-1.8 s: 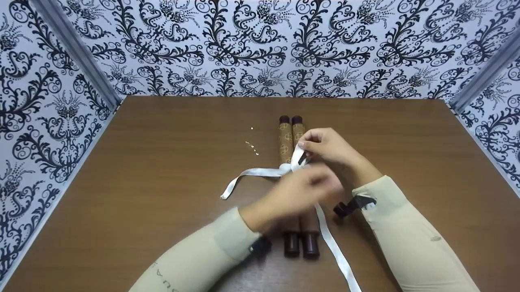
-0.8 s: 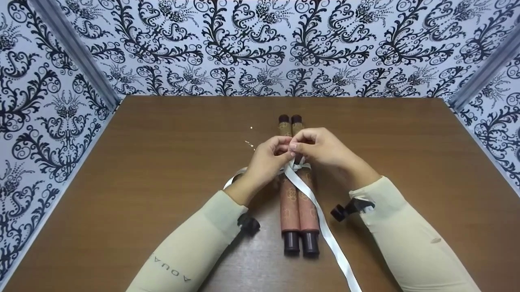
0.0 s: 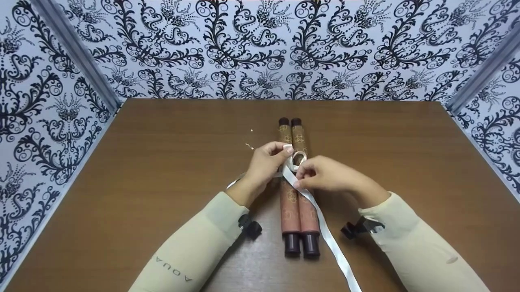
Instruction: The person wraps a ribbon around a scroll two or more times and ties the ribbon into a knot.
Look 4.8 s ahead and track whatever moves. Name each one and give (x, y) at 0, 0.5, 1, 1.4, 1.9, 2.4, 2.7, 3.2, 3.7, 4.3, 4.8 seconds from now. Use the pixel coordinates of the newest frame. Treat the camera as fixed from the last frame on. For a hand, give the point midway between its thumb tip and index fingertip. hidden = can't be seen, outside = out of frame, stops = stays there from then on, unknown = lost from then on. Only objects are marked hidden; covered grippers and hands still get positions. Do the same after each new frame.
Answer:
right hand: (300, 188) (310, 188) (319, 184) (325, 193) (327, 198) (328, 201) (320, 182) (295, 161) (294, 165) (296, 162) (297, 161)

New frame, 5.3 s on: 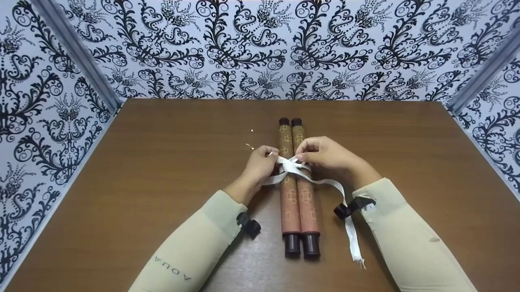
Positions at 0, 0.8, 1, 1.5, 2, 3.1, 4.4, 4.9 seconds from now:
white ribbon: (289, 165) (297, 174) (297, 174) (298, 166) (298, 168) (296, 165) stops
left hand: (280, 155) (296, 172) (294, 174) (294, 168) (295, 165) (287, 167) (286, 166) (290, 163)

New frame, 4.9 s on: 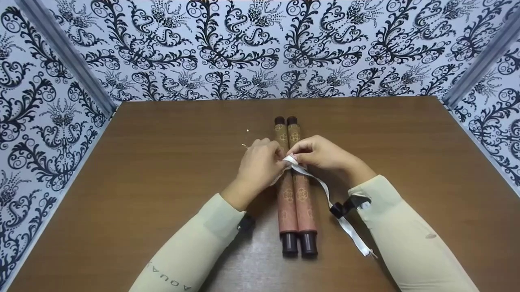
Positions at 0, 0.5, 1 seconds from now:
left hand: (285, 162) (273, 146) (278, 161)

